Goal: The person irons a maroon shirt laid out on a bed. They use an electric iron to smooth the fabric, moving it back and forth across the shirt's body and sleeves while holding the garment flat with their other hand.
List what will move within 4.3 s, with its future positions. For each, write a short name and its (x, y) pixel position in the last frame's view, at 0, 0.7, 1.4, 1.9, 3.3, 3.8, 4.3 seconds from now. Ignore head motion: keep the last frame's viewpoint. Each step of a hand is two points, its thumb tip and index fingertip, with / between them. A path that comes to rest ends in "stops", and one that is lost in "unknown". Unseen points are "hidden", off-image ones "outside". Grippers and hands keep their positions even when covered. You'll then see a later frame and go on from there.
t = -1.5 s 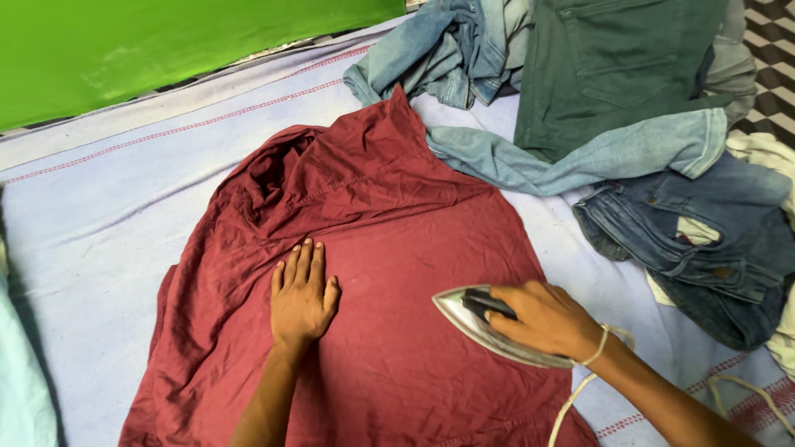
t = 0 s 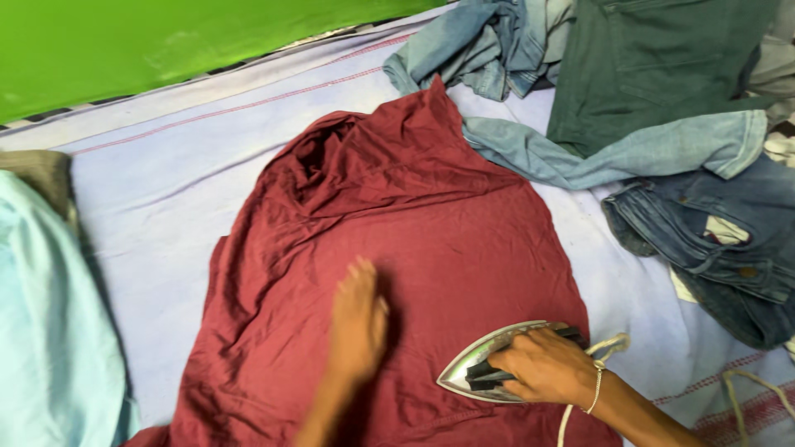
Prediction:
electric iron: (507, 363) (471, 372) (444, 375) (522, 358) (306, 388) (290, 393) (273, 374)
left hand: (380, 304)/(365, 267) (362, 385)/(335, 348) (355, 383)/(330, 345) (354, 384)/(331, 348) (234, 439)/(212, 411) outside/(196, 419) (222, 446)/(198, 419)
right hand: (505, 389)/(489, 363) (467, 398)/(458, 372) (443, 398)/(446, 380) (519, 378)/(508, 350) (277, 392)/(293, 380) (267, 410)/(278, 391) (238, 368)/(258, 359)

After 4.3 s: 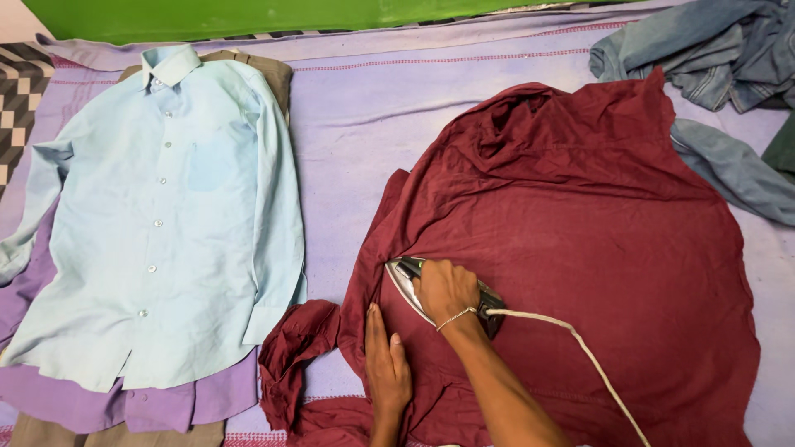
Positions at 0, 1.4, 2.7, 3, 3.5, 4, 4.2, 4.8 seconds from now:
electric iron: (441, 296) (437, 282) (450, 263) (471, 278) (470, 262) (479, 263) (489, 259) (505, 242)
left hand: (393, 335)/(376, 308) (398, 334)/(379, 305) (400, 339)/(386, 305) (403, 345)/(390, 310) (424, 263)/(419, 228) (445, 260)/(417, 227) stops
right hand: (416, 279)/(430, 279) (415, 272)/(429, 268) (436, 236)/(451, 231) (461, 252)/(476, 245) (459, 234)/(473, 227) (468, 235)/(484, 228) (480, 228)/(496, 224) (499, 207)/(515, 206)

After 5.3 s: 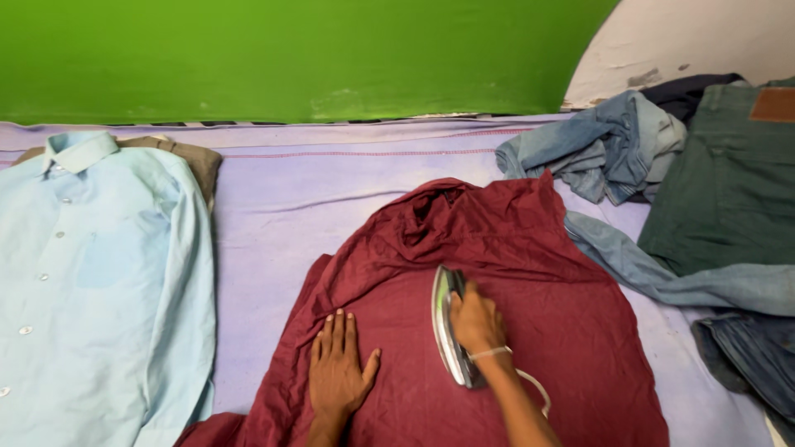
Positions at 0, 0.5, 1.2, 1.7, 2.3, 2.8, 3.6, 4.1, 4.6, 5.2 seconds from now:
electric iron: (458, 327) (485, 328) (524, 341) (544, 335) (577, 350) (595, 341) (595, 399) (456, 381) (465, 379) (426, 407)
left hand: (376, 350)/(348, 315) (376, 349)/(349, 315) (378, 351)/(351, 316) (378, 353)/(351, 320) (381, 355)/(353, 319) (381, 353)/(354, 315) (377, 354)/(350, 317) (375, 362)/(356, 325) (388, 404)/(365, 362) (363, 396)/(342, 364)
right hand: (454, 295)/(466, 294) (483, 299)/(495, 298) (525, 310)/(534, 311) (548, 310)/(558, 310) (583, 327)/(596, 326) (600, 313)/(614, 313) (581, 371)/(586, 370) (449, 367)/(450, 336) (466, 371)/(469, 327) (422, 397)/(414, 360)

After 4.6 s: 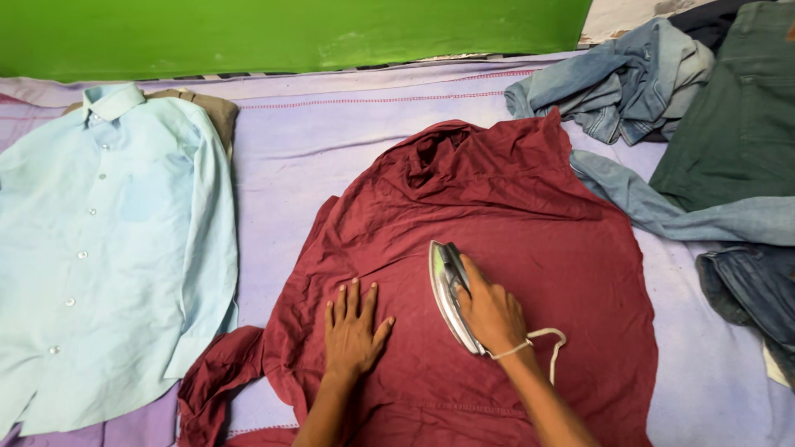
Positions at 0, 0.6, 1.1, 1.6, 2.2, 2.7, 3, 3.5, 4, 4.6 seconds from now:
electric iron: (458, 297) (421, 317) (547, 297) (455, 318) (470, 307) (564, 272) (608, 310) (583, 366) (420, 350) (487, 373)
left hand: (391, 319)/(371, 283) (369, 311)/(352, 285) (373, 313)/(353, 285) (366, 309)/(349, 283) (372, 306)/(352, 278) (371, 308)/(350, 280) (372, 307)/(351, 280) (370, 310)/(348, 282) (350, 323)/(347, 297) (368, 329)/(352, 299)
right hand: (459, 290)/(465, 253) (417, 308)/(413, 279) (554, 280)/(570, 259) (450, 307)/(451, 276) (472, 297)/(483, 269) (569, 258)/(589, 238) (619, 296)/(630, 270) (586, 376)/(573, 349) (405, 354)/(410, 340) (469, 367)/(490, 364)

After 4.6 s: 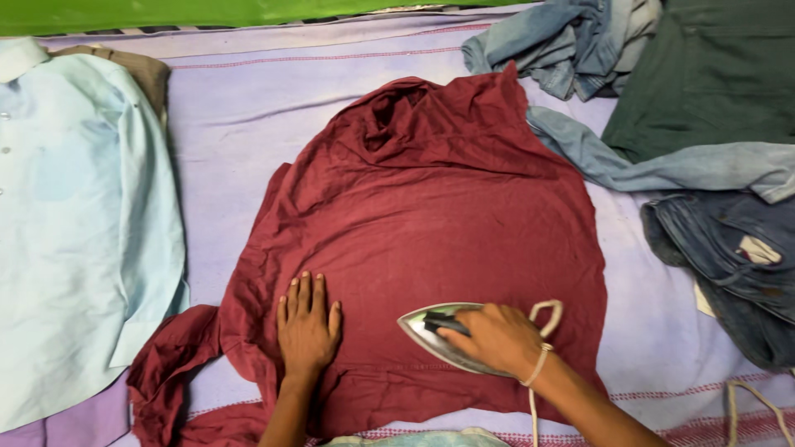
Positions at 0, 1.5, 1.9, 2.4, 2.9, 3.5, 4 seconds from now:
electric iron: (460, 335) (466, 291) (469, 297) (482, 289) (493, 279) (505, 275) (522, 291)
left hand: (337, 304)/(318, 275) (429, 288)/(414, 253) (432, 281)/(417, 248) (432, 279)/(415, 246) (434, 280)/(417, 247) (442, 287)/(415, 247) (443, 287)/(416, 247)
right hand: (442, 331)/(461, 327) (468, 265)/(483, 251) (476, 268)/(486, 235) (486, 259)/(496, 228) (499, 252)/(508, 223) (506, 249)/(516, 218) (530, 265)/(541, 234)

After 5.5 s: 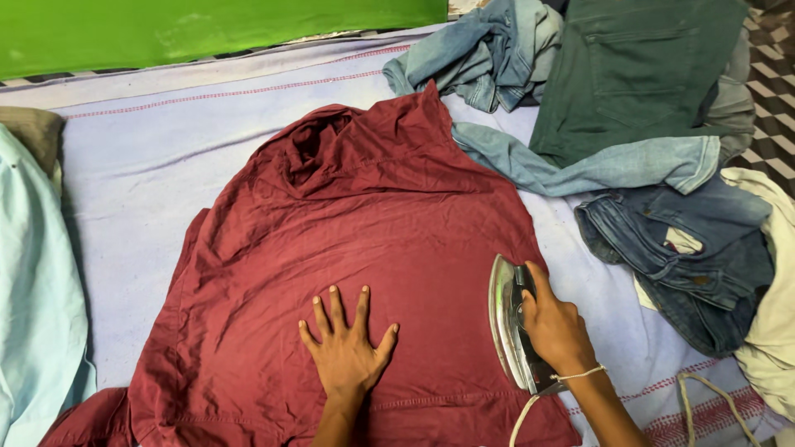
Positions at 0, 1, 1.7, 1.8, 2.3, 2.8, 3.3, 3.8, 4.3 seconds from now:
electric iron: (519, 325) (460, 326) (393, 317) (393, 316) (356, 319) (326, 313) (322, 346) (334, 383) (323, 361)
left hand: (396, 329)/(363, 289) (373, 319)/(352, 292) (286, 308)/(285, 296) (275, 325)/(272, 307) (282, 358)/(253, 317) (282, 360)/(245, 318) (259, 356)/(255, 319) (265, 359)/(254, 322) (254, 380)/(234, 348)
right hand: (525, 297)/(532, 263) (457, 296)/(450, 265) (381, 293)/(383, 260) (379, 290)/(392, 265) (336, 316)/(350, 296) (295, 292)/(319, 286) (285, 366)/(320, 347) (317, 434)/(346, 394) (284, 362)/(315, 347)

